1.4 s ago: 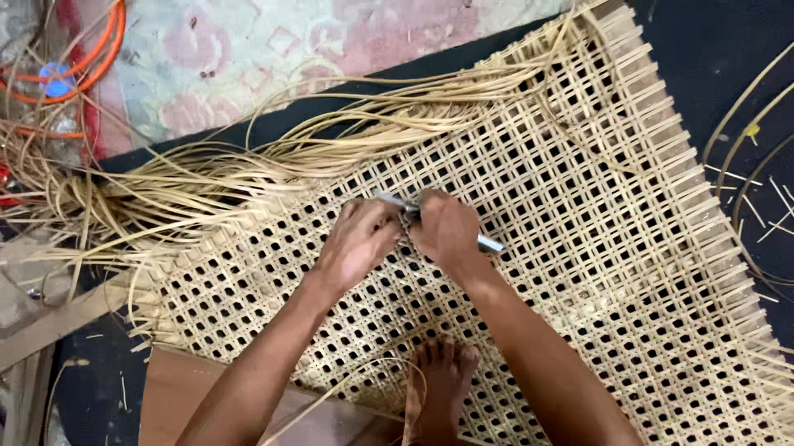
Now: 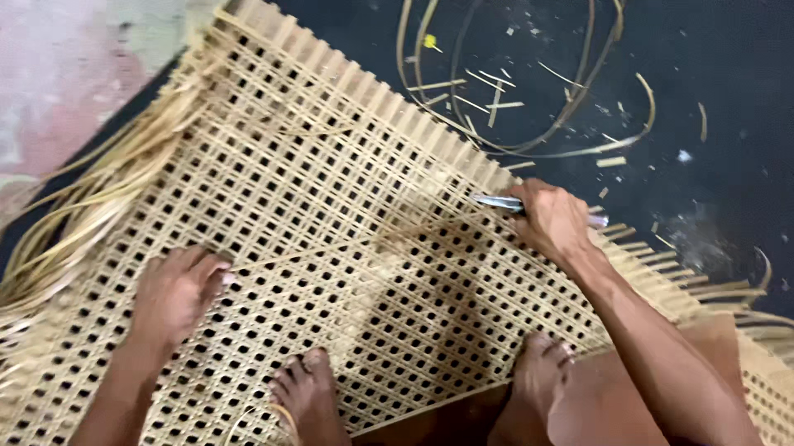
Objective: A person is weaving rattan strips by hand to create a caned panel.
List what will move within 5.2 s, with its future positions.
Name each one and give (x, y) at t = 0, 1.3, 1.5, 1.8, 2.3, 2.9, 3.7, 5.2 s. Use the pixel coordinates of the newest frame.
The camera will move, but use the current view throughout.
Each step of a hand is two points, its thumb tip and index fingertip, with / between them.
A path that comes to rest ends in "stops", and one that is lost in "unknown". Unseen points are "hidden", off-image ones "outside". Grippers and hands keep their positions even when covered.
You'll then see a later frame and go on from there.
metal weaving tool with silver handle: (541, 209) (527, 174) (535, 167) (453, 200) (338, 245) (251, 226) (242, 262) (272, 250)
long thin rattan strip: (366, 240) (381, 234) (388, 225) (350, 205) (239, 312) (179, 297) (205, 292) (150, 309)
left hand: (226, 281)/(228, 263) (266, 321)/(256, 295) (213, 404)/(210, 383) (227, 289)/(201, 263) (168, 371)/(152, 359) (167, 321)/(180, 333) (195, 310)/(196, 285) (97, 392)/(110, 383)
right hand: (528, 218)/(507, 201) (285, 396)/(288, 372) (287, 397)/(288, 374) (291, 406)/(287, 372) (266, 401)/(268, 378) (212, 260)/(222, 258) (224, 287)/(238, 283) (249, 270)/(247, 248)

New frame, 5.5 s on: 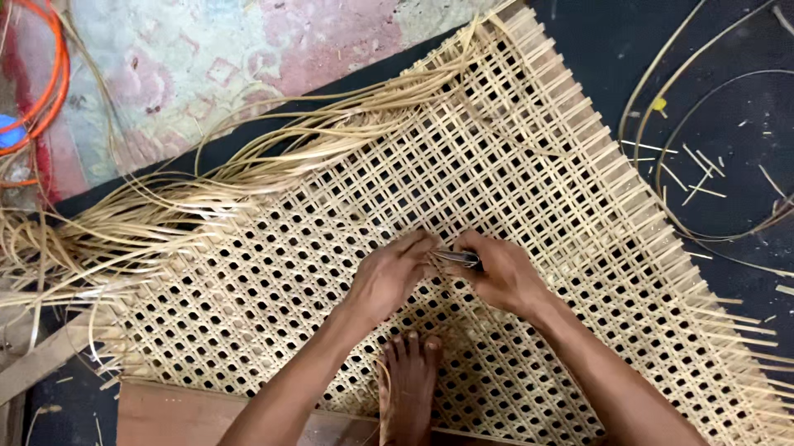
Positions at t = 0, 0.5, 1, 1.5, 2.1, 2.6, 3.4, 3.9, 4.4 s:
metal weaving tool with silver handle: (476, 261) (496, 248) (494, 249) (495, 248) (494, 249) (481, 252) (492, 228) (465, 242) (500, 255)
long thin rattan strip: (433, 261) (363, 353) (339, 385) (322, 381) (329, 396) (435, 256) (406, 228) (406, 223) (393, 266)
left hand: (430, 264)/(436, 252) (406, 395)/(349, 342) (425, 366)/(420, 342) (421, 362)/(419, 341) (423, 360)/(421, 343) (421, 256)/(428, 254) (404, 244)/(398, 240) (401, 242)/(405, 230) (332, 308)/(335, 303)
right hand: (456, 272)/(459, 261) (463, 247)/(462, 242) (461, 248)/(464, 243) (460, 246)/(466, 239) (457, 249)/(463, 241) (445, 268)/(446, 259) (445, 239)/(458, 220) (439, 242)/(444, 232) (468, 250)/(471, 246)

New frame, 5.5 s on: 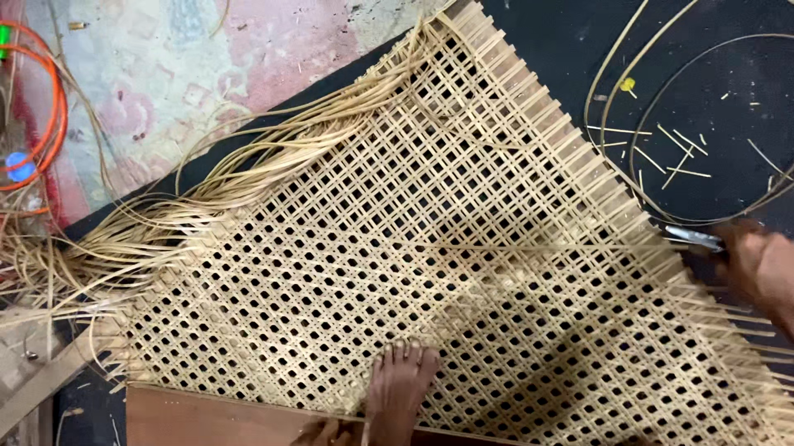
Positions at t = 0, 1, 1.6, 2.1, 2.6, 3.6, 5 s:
metal weaving tool with silver handle: (726, 245) outside (450, 258) (457, 218) (455, 240) (500, 227) (663, 287)
long thin rattan strip: (533, 249) (601, 233) (388, 256) (386, 250) (386, 241) (409, 247) (495, 257)
left hand: (416, 373)/(426, 348) (455, 250)/(456, 245) (390, 278)/(389, 282) (380, 273)/(385, 282) (399, 272)/(400, 263) (412, 267)/(412, 277) (397, 248)/(397, 243)
right hand: (698, 261)/(707, 252) (397, 383)/(389, 360) (421, 257)/(427, 245) (421, 236)/(429, 228) (424, 249)/(432, 240) (457, 248)/(466, 236) (611, 296)/(617, 279)

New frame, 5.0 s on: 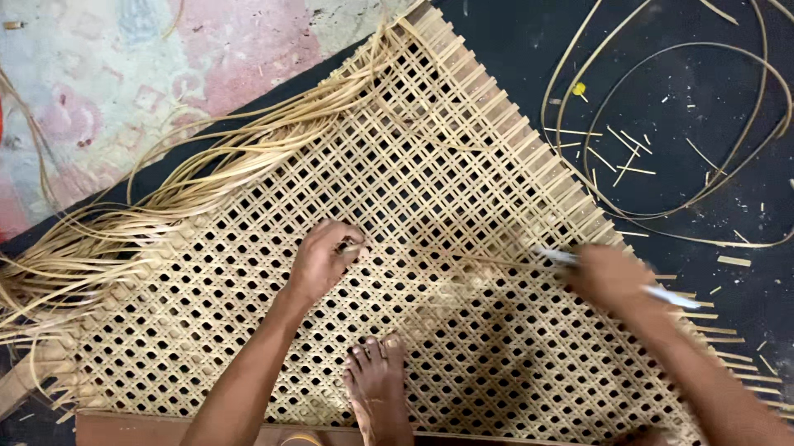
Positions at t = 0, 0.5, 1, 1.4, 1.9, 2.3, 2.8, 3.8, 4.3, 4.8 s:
metal weaving tool with silver handle: (614, 276) (721, 244) (476, 262) (480, 229) (464, 248) (502, 262) (499, 227) (500, 264) (715, 311) (529, 272)
long thin rattan strip: (459, 255) (561, 238) (409, 264) (409, 256) (397, 247) (452, 274) (428, 258) (427, 252) (532, 273) (463, 281)
left hand: (362, 250)/(363, 244) (462, 268)/(467, 262) (406, 283)/(404, 291) (399, 283)/(398, 298) (408, 267)/(405, 275) (435, 275)/(426, 282) (422, 276)/(413, 292) (402, 269)/(410, 238) (440, 248)/(440, 235) (455, 301)/(451, 293)
right hand: (569, 287)/(573, 271) (681, 225)/(683, 218) (434, 262)/(442, 250) (439, 248)/(442, 240) (435, 257)/(443, 241) (471, 274)/(477, 264) (454, 249)/(459, 244) (460, 251)/(464, 257) (655, 306)/(652, 283) (503, 279)/(497, 266)

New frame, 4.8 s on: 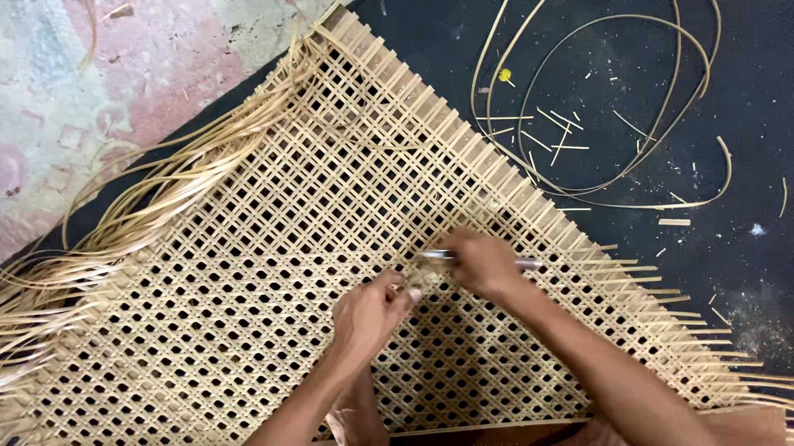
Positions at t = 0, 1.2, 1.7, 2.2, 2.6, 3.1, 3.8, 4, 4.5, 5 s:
metal weaving tool with silver handle: (479, 259) (468, 246) (642, 267) (531, 251) (522, 242) (525, 226) (658, 260) (639, 228) (546, 233) (531, 230)
long thin rattan strip: (416, 278) (409, 255) (509, 259) (448, 269) (434, 266) (441, 259) (523, 250) (545, 256) (451, 264) (450, 262)
left hand: (407, 299)/(404, 291) (404, 272)/(401, 283) (409, 243)/(399, 234) (444, 289)/(436, 283) (419, 287)/(423, 314) (425, 276)/(426, 298) (446, 242)/(451, 216) (502, 258)/(503, 246) (448, 291)/(443, 309) (450, 287)/(454, 302)
right hand: (455, 270)/(448, 258) (429, 249)/(433, 234) (598, 266)/(613, 279) (486, 250)/(492, 238) (474, 242)/(469, 237) (470, 244)/(472, 231) (619, 235)/(628, 248) (605, 218)/(601, 201) (491, 245)/(495, 238) (481, 244)/(490, 239)

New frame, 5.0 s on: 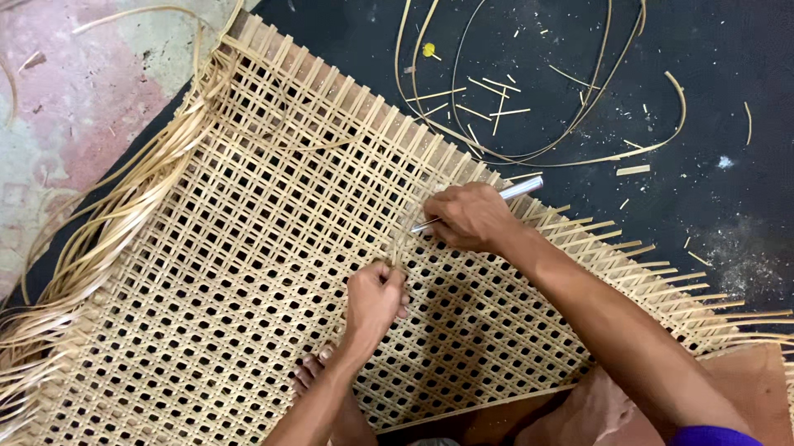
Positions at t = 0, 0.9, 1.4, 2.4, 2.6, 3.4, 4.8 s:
metal weaving tool with silver handle: (479, 206) (475, 213) (464, 230) (575, 227) (528, 207) (489, 218) (547, 176)
long thin rattan strip: (397, 254) (399, 244) (412, 239) (465, 240) (432, 246) (425, 232) (458, 228)
left hand: (400, 279)/(406, 293) (396, 264)/(401, 273) (397, 245)/(392, 240) (445, 261)/(438, 274) (433, 267)/(422, 290) (424, 250)/(419, 255) (446, 242)/(448, 259)
right hand: (431, 229)/(440, 223) (427, 226)/(436, 218) (433, 231)/(440, 229) (513, 231)/(518, 214) (474, 222)/(472, 217) (451, 225)/(459, 211) (488, 211)/(491, 203)

